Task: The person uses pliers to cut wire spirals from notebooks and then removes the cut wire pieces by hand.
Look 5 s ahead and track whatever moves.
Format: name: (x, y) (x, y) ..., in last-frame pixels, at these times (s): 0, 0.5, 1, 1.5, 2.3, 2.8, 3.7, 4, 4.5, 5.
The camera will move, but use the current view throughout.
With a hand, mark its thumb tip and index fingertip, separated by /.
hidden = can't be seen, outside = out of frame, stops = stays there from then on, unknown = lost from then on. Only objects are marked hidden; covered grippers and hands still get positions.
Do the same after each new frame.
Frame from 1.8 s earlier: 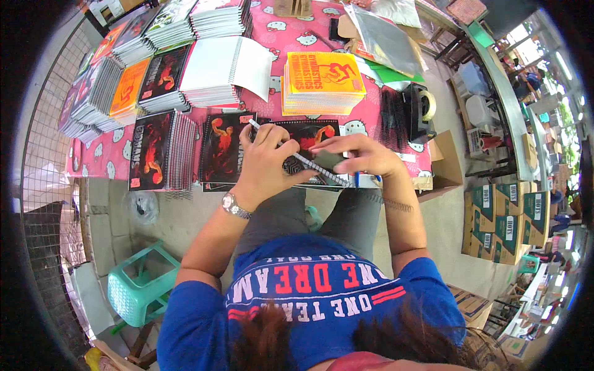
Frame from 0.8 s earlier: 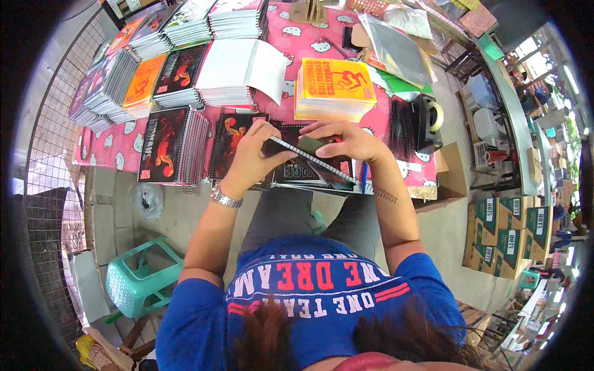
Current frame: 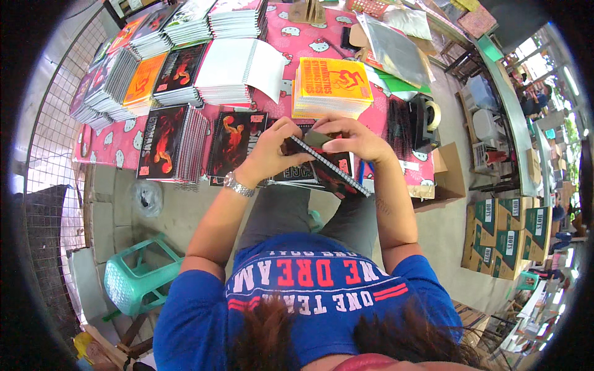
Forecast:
blue-handled pliers: (363, 169) (363, 169) (377, 162) (297, 168) (378, 158) (367, 173) stops
dark green rubber pad: (317, 140) (419, 173) (420, 183) stops
black Savage notebook: (325, 170) (320, 132) (321, 132) (322, 131) (236, 139) (235, 147) stops
black Savage notebook: (295, 173) (295, 173) (295, 173) (295, 173) (295, 173) (315, 157) (318, 153) (302, 149) stops
black wire spiral: (334, 168) (321, 124) (320, 120) (319, 123) (245, 133) (260, 142) hidden hidden hidden hidden
black wire spiral: hidden hidden hidden hidden hidden hidden (348, 192) (366, 161) (369, 165) (368, 168)
left hand: (309, 160)/(300, 139) (292, 140)/(284, 132) (292, 138)/(285, 134) (287, 146)/(284, 143) (227, 107)/(227, 98) (316, 132)/(319, 122) (339, 152)/(331, 139) (344, 156)/(338, 144) (343, 162)/(340, 150) (346, 162)/(342, 152)
right hand: (331, 152)/(314, 140) (408, 170)/(423, 170) (368, 169)/(381, 157) (301, 191)/(306, 155) (365, 175)/(371, 155) (381, 120)/(388, 120) (349, 181)/(368, 151) (363, 164)/(361, 146) (364, 166)/(361, 153) (362, 174)/(357, 164)

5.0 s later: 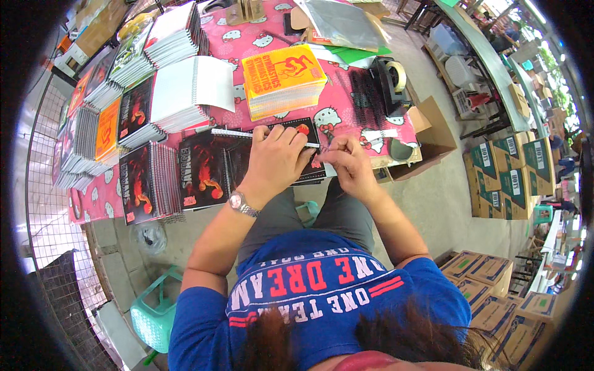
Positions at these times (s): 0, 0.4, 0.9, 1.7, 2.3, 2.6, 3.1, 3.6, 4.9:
dark green rubber pad: (400, 150) (400, 150) (400, 150) (342, 158) (339, 149) (314, 144) (324, 133) (292, 132) (386, 144)
black Savage notebook: (265, 151) (263, 151) (264, 156) (278, 159) (280, 149) (279, 149) (282, 147) (275, 153) (279, 133)
black wire spiral: (336, 151) (338, 150) (329, 160) (349, 181) (360, 179) (349, 170) (339, 159) (322, 158) (289, 113)
left hand: (310, 152)/(304, 143) (311, 150)/(306, 139) (307, 160)/(307, 148) (302, 173)/(288, 152) (305, 166)/(292, 147) (305, 165)/(293, 144) (298, 156)/(278, 130) (288, 154)/(270, 134) (254, 135)/(249, 128)
right hand: (332, 160)/(322, 151) (331, 150)/(323, 137) (326, 154)/(322, 136) (340, 167)/(320, 162) (324, 155)/(310, 147) (327, 154)/(312, 148) (313, 138)/(302, 132) (296, 141)/(288, 134) (372, 146)/(391, 134)

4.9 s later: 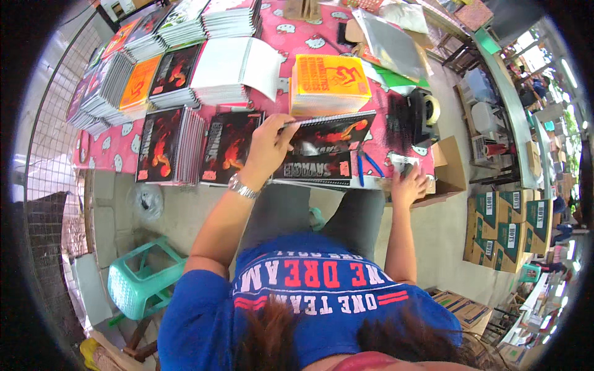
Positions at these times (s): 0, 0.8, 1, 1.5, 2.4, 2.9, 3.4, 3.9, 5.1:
blue-handled pliers: (365, 162) (306, 156) (304, 156) (376, 156) (376, 168) (376, 168) (376, 168) hidden (373, 163)
black Savage notebook: (329, 133) (335, 132) (334, 131) (236, 119) (240, 145) stops
black Savage notebook: (314, 167) (314, 167) (314, 167) (314, 167) (318, 152) (326, 149) stops
black wire spiral: (332, 118) (333, 121) (334, 119) (205, 116) (260, 147) hidden hidden hidden hidden
black wire spiral: hidden hidden hidden hidden (408, 123) (377, 167) (371, 168) (371, 169) (377, 170)
left hand: (296, 129)/(293, 120) (297, 134)/(297, 126) (294, 135)/(297, 126) (207, 145)/(204, 139) (324, 130)/(328, 122) (339, 157)/(337, 148) (344, 163)/(337, 153) (347, 163)/(340, 154) (354, 162)/(352, 152)
right hand: (393, 170)/(413, 163) (306, 175)/(316, 138) (306, 173)/(311, 139) (363, 165)/(371, 147) (413, 116)/(412, 114) (374, 170)/(373, 158) (368, 164)/(367, 155) (365, 166)/(362, 156) (368, 172)/(369, 152)

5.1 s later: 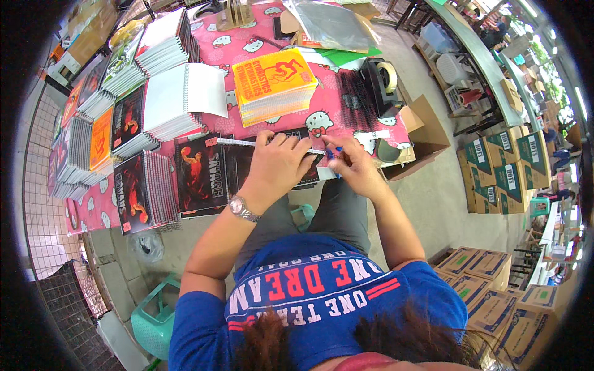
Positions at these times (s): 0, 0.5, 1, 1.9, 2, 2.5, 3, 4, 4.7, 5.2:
dark green rubber pad: (387, 151) (387, 151) (385, 148) (319, 166) (330, 164) (329, 163) (325, 154) (321, 144) (301, 157) (290, 161)
black wire spiral: (339, 158) hidden hidden (350, 195) (349, 191) (334, 192) (356, 184) (330, 176) (349, 185) (326, 187)
left hand: (313, 157)/(308, 147) (318, 161)/(316, 152) (309, 169)/(300, 158) (295, 181)/(282, 165) (295, 182)/(281, 164) (291, 178)/(282, 159) (294, 164)/(288, 155) (297, 169)/(292, 160) (282, 172)/(269, 159) (282, 175)/(263, 160)
right hand: (331, 162)/(327, 142) (331, 157)/(332, 144) (370, 149)/(387, 143) (308, 177)/(293, 166) (319, 172)/(298, 161) (318, 167)/(295, 157) (314, 160)/(315, 153) (321, 156)/(329, 140) (317, 165)/(307, 158) (321, 165)/(293, 148)

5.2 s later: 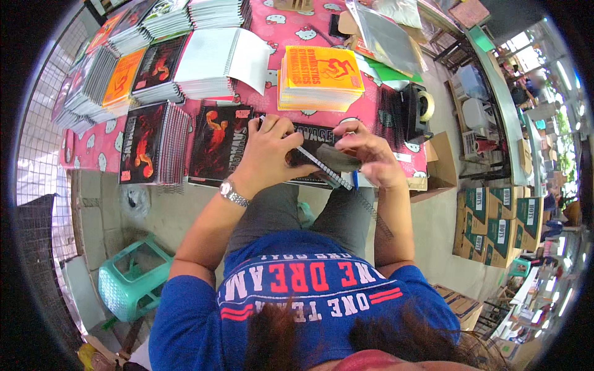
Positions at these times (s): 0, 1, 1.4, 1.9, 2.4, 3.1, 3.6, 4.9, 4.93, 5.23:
blue-handled pliers: (355, 178) (355, 178) (355, 178) (355, 178) (355, 178) (355, 161) (327, 158) (395, 169) stops
dark green rubber pad: (338, 159) (348, 149) (342, 142) (320, 137) (339, 140) (419, 172) stops
black Savage notebook: (304, 158) (312, 156) (311, 156) (317, 158) (321, 159) (328, 128) (327, 124) (225, 140) stops
black Savage notebook: (314, 136) (314, 136) (314, 136) (314, 136) (314, 136) (314, 136) (314, 136) (314, 136) (314, 136) (304, 166)
black wire spiral: (357, 193) (357, 179) (352, 171) (348, 172) (345, 166) (329, 116) (328, 113) hidden hidden hidden
left hand: (310, 169)/(296, 148) (302, 156)/(293, 136) (292, 149)/(281, 132) (305, 155)/(296, 137) (310, 152)/(300, 133) (295, 128)/(289, 118) (292, 126)/(288, 119) (299, 185)/(299, 193) (303, 194)/(306, 203) (297, 178)/(298, 178)
right hand: (359, 171)/(335, 146) (357, 156)/(329, 132) (357, 150)/(326, 127) (368, 147)/(335, 128) (350, 143)/(327, 123) (356, 168)/(370, 154) (324, 172)/(340, 144) (331, 126)/(333, 121) (322, 121)/(323, 117) (312, 146)/(324, 149)

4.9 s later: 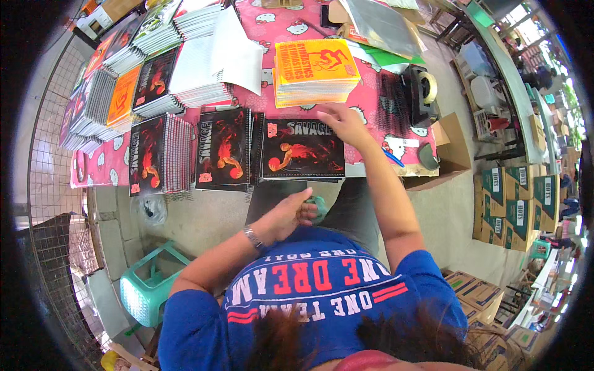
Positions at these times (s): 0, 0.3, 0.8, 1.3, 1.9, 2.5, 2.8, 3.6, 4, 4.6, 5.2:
dark green rubber pad: (427, 156) (427, 156) (427, 156) (427, 156) (427, 156) (427, 156) (427, 156) (429, 157) (400, 135) (365, 156) (353, 143)
black Savage notebook: (303, 148) (306, 162) (342, 154) (322, 152) (328, 140) (315, 128) (314, 126) (319, 129) (323, 136) (330, 141) (322, 139)
black wire spiral: hidden hidden hidden (388, 97) (401, 149) (378, 140) (372, 136) (379, 167) (371, 178) (379, 177) (382, 174)
left hand: (308, 190)/(313, 198) (301, 174)/(304, 174) (321, 153)/(332, 137) (312, 133)/(317, 128) (320, 129)/(329, 117) (339, 138)/(350, 130) (346, 136)/(351, 127) (347, 151)/(356, 143) (338, 165)/(337, 148) (345, 170)/(336, 148) (328, 151)/(320, 130)
right hand: (318, 114)/(320, 110) (312, 140)/(326, 142) (407, 108)/(404, 112) (383, 102)/(388, 98) (400, 149)/(396, 135) (374, 144)/(370, 132) (372, 139)/(365, 126) (415, 136)/(431, 138) (408, 140)/(393, 127) (386, 175)/(365, 148) (370, 153)/(347, 132)

